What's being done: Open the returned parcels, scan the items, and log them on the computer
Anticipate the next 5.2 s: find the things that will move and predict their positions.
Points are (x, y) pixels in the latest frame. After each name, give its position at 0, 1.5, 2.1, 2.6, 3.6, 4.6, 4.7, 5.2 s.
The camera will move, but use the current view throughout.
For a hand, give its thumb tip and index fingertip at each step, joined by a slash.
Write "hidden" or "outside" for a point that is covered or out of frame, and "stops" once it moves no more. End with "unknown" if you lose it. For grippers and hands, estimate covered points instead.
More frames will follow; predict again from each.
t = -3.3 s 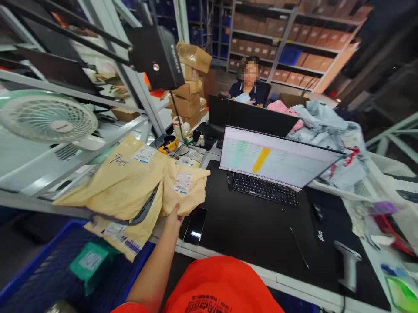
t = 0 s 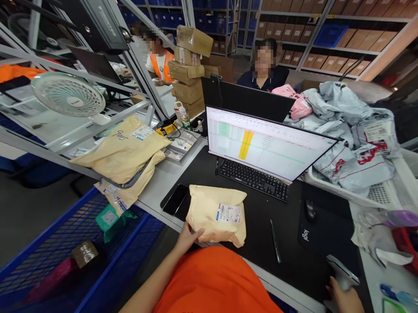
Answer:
small yellow mailer with shipping label: (217, 215) (216, 217) (217, 212) (219, 204) (216, 213) (215, 215) (212, 214) (209, 214)
black utility knife: (275, 241) (275, 241) (275, 241) (275, 234) (228, 216) (291, 184) (270, 198) (275, 175)
left hand: (203, 228)/(194, 219) (197, 230)/(191, 225) (193, 224)/(188, 224) (196, 214)/(194, 215) (198, 224)/(196, 217) (190, 227)/(190, 228) (187, 224)/(186, 225) (188, 227)/(188, 234)

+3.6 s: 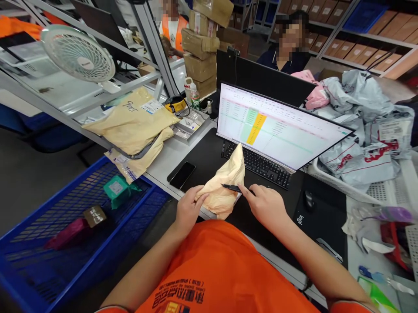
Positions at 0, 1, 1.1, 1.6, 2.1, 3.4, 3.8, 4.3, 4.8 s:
small yellow mailer with shipping label: (223, 186) (222, 188) (219, 187) (216, 186) (204, 186) (216, 188) (229, 187) (221, 191) (224, 182)
yellow Sbeauty pouch: hidden hidden hidden hidden hidden (203, 186) (212, 189) (217, 195) (232, 189)
black utility knife: (235, 189) (297, 169) (274, 180) (282, 159) (274, 207) stops
left hand: (206, 193)/(204, 188) (199, 195)/(198, 196) (196, 192)/(194, 194) (197, 195)/(196, 201) (193, 187)/(185, 171) (189, 178)/(193, 168) (206, 175)/(213, 172) (205, 180)/(209, 178) (201, 175)/(203, 182)
right hand: (252, 193)/(240, 184) (295, 178)/(291, 170) (283, 186)/(278, 179) (283, 167)/(279, 160) (275, 214)/(278, 206) (229, 203)/(233, 205) (208, 195)/(213, 180) (215, 195)/(214, 189) (241, 192)/(235, 193)

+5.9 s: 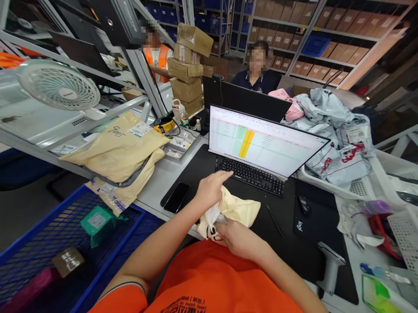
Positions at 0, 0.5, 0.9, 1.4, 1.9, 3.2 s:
small yellow mailer with shipping label: (234, 210) (251, 186) (252, 186) (335, 208) (236, 208) (253, 217)
yellow Sbeauty pouch: (212, 231) (238, 213) (225, 210) (213, 207) (207, 213) (214, 202)
left hand: (214, 186)/(227, 172) (207, 181)/(210, 176) unknown
right hand: (219, 237)/(219, 239) (280, 194)/(277, 185) (277, 198)/(277, 190) (377, 221)/(369, 203) (263, 204)/(253, 201) (325, 257)/(325, 261)

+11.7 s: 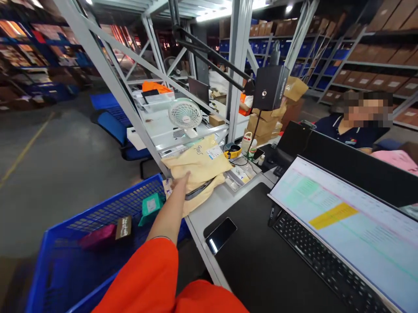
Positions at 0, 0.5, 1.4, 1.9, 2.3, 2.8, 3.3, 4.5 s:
large yellow mailer marked 9005: (199, 163) (201, 190) outside outside outside hidden hidden outside
left hand: (186, 172)/(178, 176) (184, 175)/(183, 174) (230, 247)/(224, 239) (236, 268)/(237, 248) (240, 256)/(246, 246) (248, 258)/(247, 263) (249, 274)/(245, 277) (221, 289)/(217, 292)

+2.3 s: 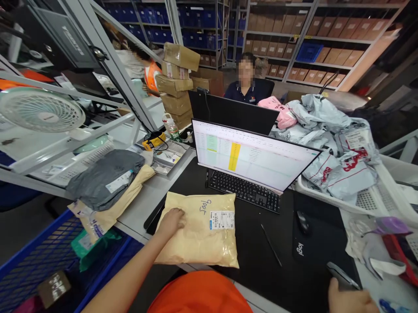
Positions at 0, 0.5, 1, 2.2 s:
large yellow mailer marked 9005: (199, 230) (203, 232) (204, 239) (201, 238)
gray barcode scanner: (342, 278) (339, 270) stops
left hand: (181, 225)/(185, 215) (182, 222)/(182, 227) (182, 233)/(181, 237) (161, 260)/(162, 265)
right hand: (328, 278)/(334, 266) (295, 216)/(302, 210) (298, 218)/(302, 213) (272, 244)/(278, 239)

